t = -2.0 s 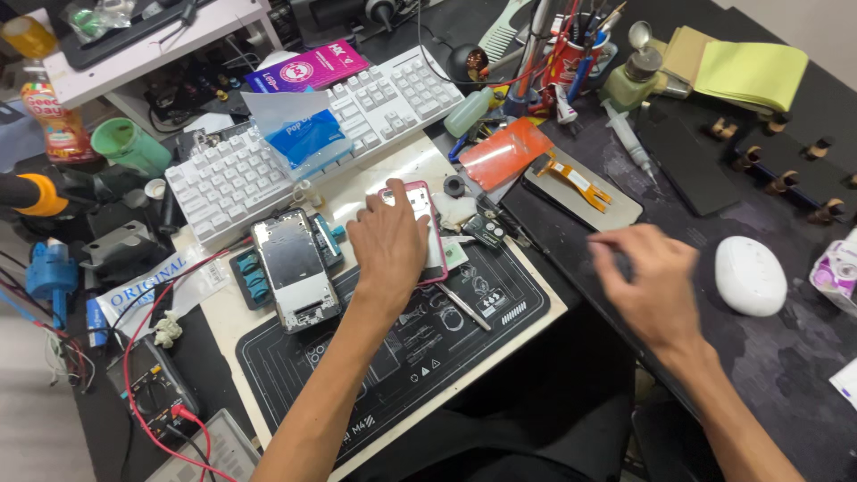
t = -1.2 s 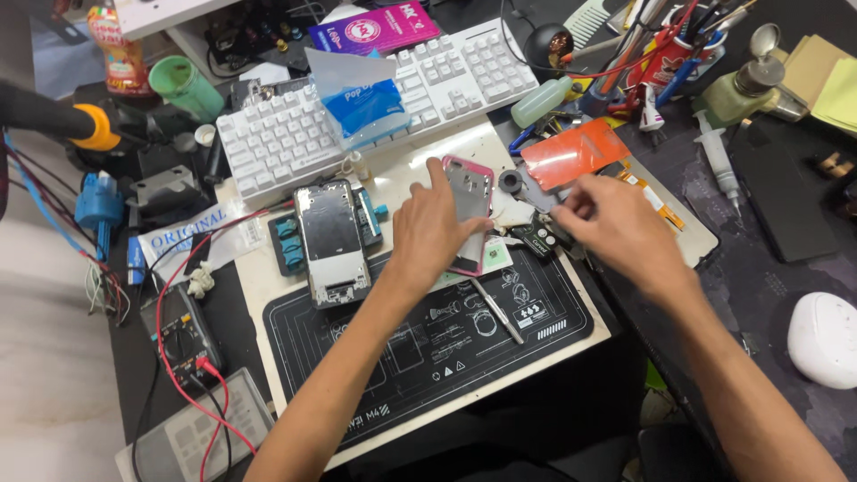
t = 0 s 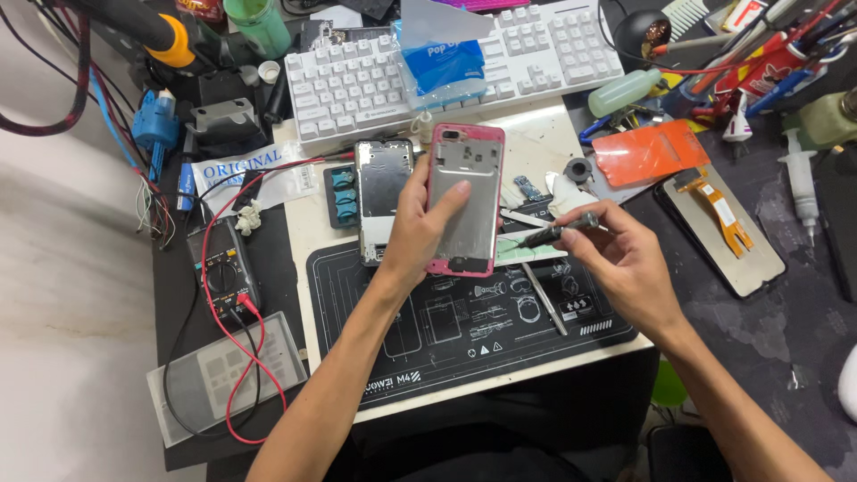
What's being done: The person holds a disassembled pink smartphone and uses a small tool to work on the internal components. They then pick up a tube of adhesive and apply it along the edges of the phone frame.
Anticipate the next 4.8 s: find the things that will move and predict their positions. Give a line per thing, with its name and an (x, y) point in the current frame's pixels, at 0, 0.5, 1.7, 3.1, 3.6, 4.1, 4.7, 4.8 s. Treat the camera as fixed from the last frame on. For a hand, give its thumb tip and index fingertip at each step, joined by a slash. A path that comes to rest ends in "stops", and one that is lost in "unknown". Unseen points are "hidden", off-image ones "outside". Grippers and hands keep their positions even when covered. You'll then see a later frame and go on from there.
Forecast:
pink smartphone frame: (463, 199) (462, 221) (493, 244) (497, 243) (507, 252) (528, 287) (506, 235) (506, 235)
black precision screwdriver: (552, 232) (572, 217) (591, 218) (585, 228) (579, 237) (612, 225) (552, 285) (553, 283)
left hand: (467, 185)/(462, 142) (477, 213)/(487, 202) (513, 243)/(519, 238) (519, 254)/(522, 252) (535, 269)/(537, 248) (537, 273)/(537, 230) (513, 248)/(497, 177) (512, 255)/(497, 177)
right hand: (568, 236)/(560, 224) (599, 217)/(593, 208) (615, 222)/(611, 206) (601, 236)/(600, 219) (586, 251)/(580, 228) (622, 241)/(672, 223) (567, 300)/(604, 278) (567, 294)/(600, 275)

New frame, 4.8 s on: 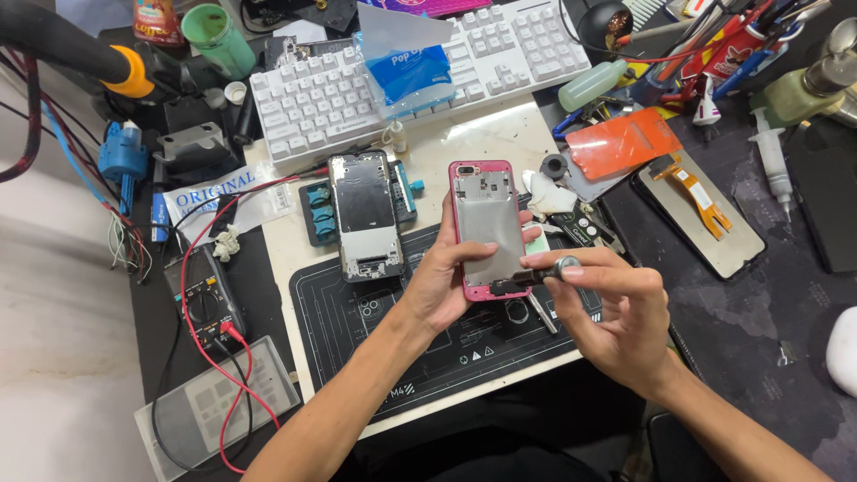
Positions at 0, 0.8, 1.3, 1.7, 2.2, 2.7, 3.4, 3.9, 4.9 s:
pink smartphone frame: (489, 230) (493, 233) (496, 237) (493, 238) (488, 237) (480, 231) (565, 303) (654, 309) (643, 306)
black precision screwdriver: (536, 276) (527, 283) (530, 279) (528, 293) (525, 275) (533, 264) (779, 271) outside outside
white computer mouse: (844, 351) (844, 351) (844, 351) (844, 351) (844, 351) (844, 351) (844, 351) outside outside
left hand: (495, 250)/(477, 174) (501, 257)/(483, 177) (504, 259)/(485, 181) (503, 257)/(482, 181) (494, 237)/(477, 183) (489, 227)/(516, 216) (577, 309)/(607, 289) (673, 317)/(697, 296) (659, 315)/(682, 289)
right hand: (550, 286)/(580, 265) (523, 304)/(569, 271) (540, 296)/(568, 262) (524, 307)/(566, 284) (541, 279)/(557, 261) (548, 248)/(572, 231) (752, 267)/(780, 250) (823, 320)/outside (829, 343)/outside

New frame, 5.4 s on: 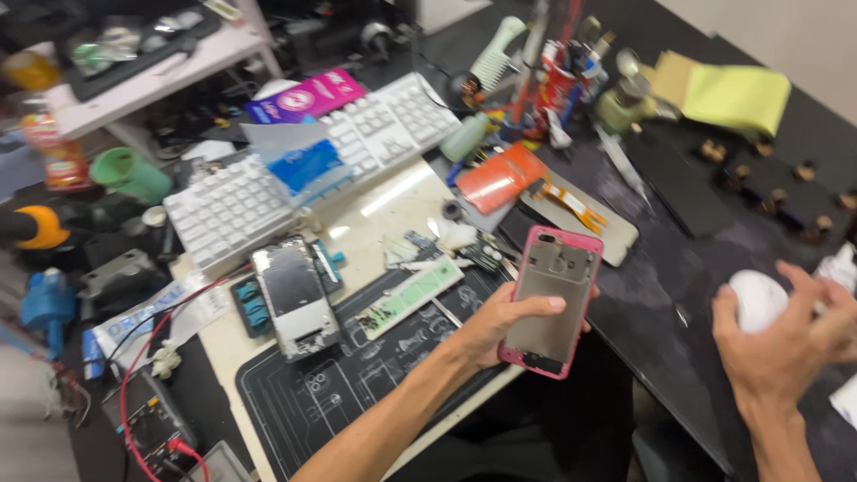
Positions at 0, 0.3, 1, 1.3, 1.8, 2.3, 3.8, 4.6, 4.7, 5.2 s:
pink smartphone frame: (550, 303) (535, 290) (375, 260) (353, 232) (352, 227) (373, 256) (414, 273) (429, 286) stops
black precision screwdriver: (817, 305) (711, 273) (465, 199) (454, 217) (426, 258) (467, 203) (454, 210) stops
white computer mouse: (759, 303) (744, 317) stops
left hand: (558, 306)/(584, 276) (541, 294)/(566, 265) (382, 261)/(412, 230) (357, 233)/(383, 205) (355, 222)/(338, 190) (372, 240)/(384, 221) (423, 268)/(384, 206) (432, 280)/(403, 218) stops
right hand: (726, 304)/(775, 288) (629, 254)/(626, 255) (482, 181)/(473, 182) (466, 207)/(461, 195) (437, 255)/(433, 246) (487, 186)/(486, 186) (468, 218)/(480, 174) (469, 221)/(485, 194) (459, 227)/(486, 196) (459, 220)/(481, 193)

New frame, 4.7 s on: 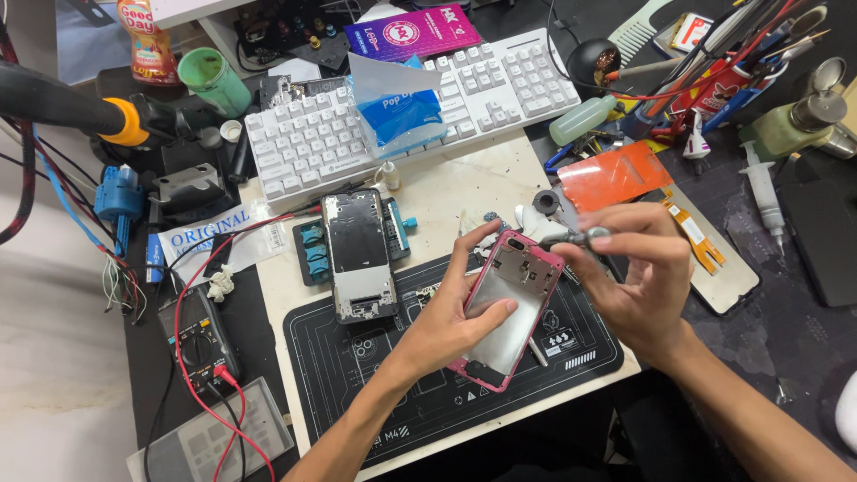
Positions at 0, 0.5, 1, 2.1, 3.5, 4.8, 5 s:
pink smartphone frame: (506, 311) (508, 314) (506, 317) (454, 267) (476, 285) (418, 246) (460, 264)
black precision screwdriver: (566, 240) (571, 236) (567, 234) (619, 244) (630, 268) stops
white and purple adhesive tube: (696, 138) (696, 138) (696, 138) (696, 138) (696, 138) (695, 145) (684, 151)
left hand: (511, 306)/(492, 225) (513, 309)/(493, 227) (513, 311)/(497, 226) (458, 259)/(414, 187) (482, 278)/(461, 207) (412, 239)/(365, 172) (455, 255)/(444, 213)
right hand: (560, 253)/(610, 230) (566, 248)/(606, 226) (569, 235)/(599, 220) (607, 262)/(610, 211) (647, 187)/(654, 164) (706, 149)/(728, 118) (695, 158)/(714, 123)

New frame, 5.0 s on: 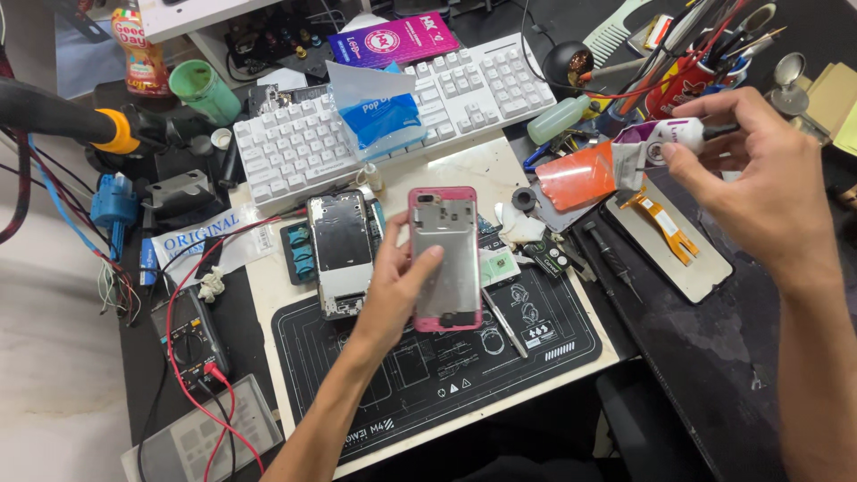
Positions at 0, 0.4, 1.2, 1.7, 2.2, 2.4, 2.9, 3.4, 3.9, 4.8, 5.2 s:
pink smartphone frame: (446, 258) (459, 264) (474, 266) (443, 259) (366, 317) (440, 331) (476, 314) (470, 319) (472, 327) stops
white and purple adhesive tube: (656, 143) (632, 163) (631, 178) (630, 180) (590, 194) (580, 199) (580, 204) (559, 207) (543, 214) (534, 228) (521, 224)
left hand: (440, 250)/(429, 209) (454, 256)/(437, 217) (462, 265)/(448, 211) (429, 259)/(408, 221) (343, 326)/(322, 274) (426, 333)/(407, 282) (465, 324)/(437, 269) (477, 359)/(453, 299) (493, 386)/(472, 322) (532, 288)/(514, 229) (520, 258)/(522, 240)
right hand: (667, 149)/(684, 116) (636, 174)/(660, 129) (636, 187)/(636, 155) (634, 167)/(616, 145) (585, 237)/(573, 147) (576, 239)/(559, 160) (578, 235)/(574, 159) (564, 255)/(566, 229) (555, 240)/(554, 237) (535, 248)/(532, 239) (531, 247)/(527, 216)

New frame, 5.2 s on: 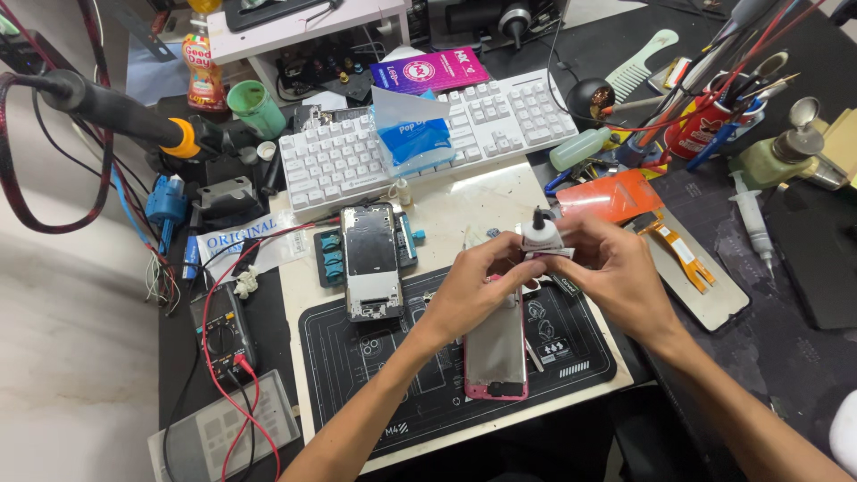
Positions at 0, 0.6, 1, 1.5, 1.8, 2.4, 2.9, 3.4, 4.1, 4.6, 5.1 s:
white and purple adhesive tube: (541, 240) (494, 234) (511, 250) (508, 260) (507, 265) (509, 262) (513, 258) (517, 261) (529, 251) stops
left hand: (540, 269)/(542, 254) (493, 245)/(498, 259) (498, 253)/(515, 271) (491, 250)/(507, 241) (491, 250)/(511, 247) (495, 258)/(498, 244) (491, 260)/(498, 241) (500, 266)/(501, 249) (509, 256)/(513, 237) (499, 255)/(497, 244) (502, 252)/(499, 260)
right hand: (550, 261)/(547, 232) (522, 290)/(522, 245) (530, 286)/(516, 255) (528, 295)/(509, 270) (527, 304)/(499, 277) (515, 290)/(510, 272) (518, 290)/(516, 249) (528, 280)/(523, 257) (538, 265)/(519, 231) (528, 271)/(516, 234) (527, 276)/(516, 241)

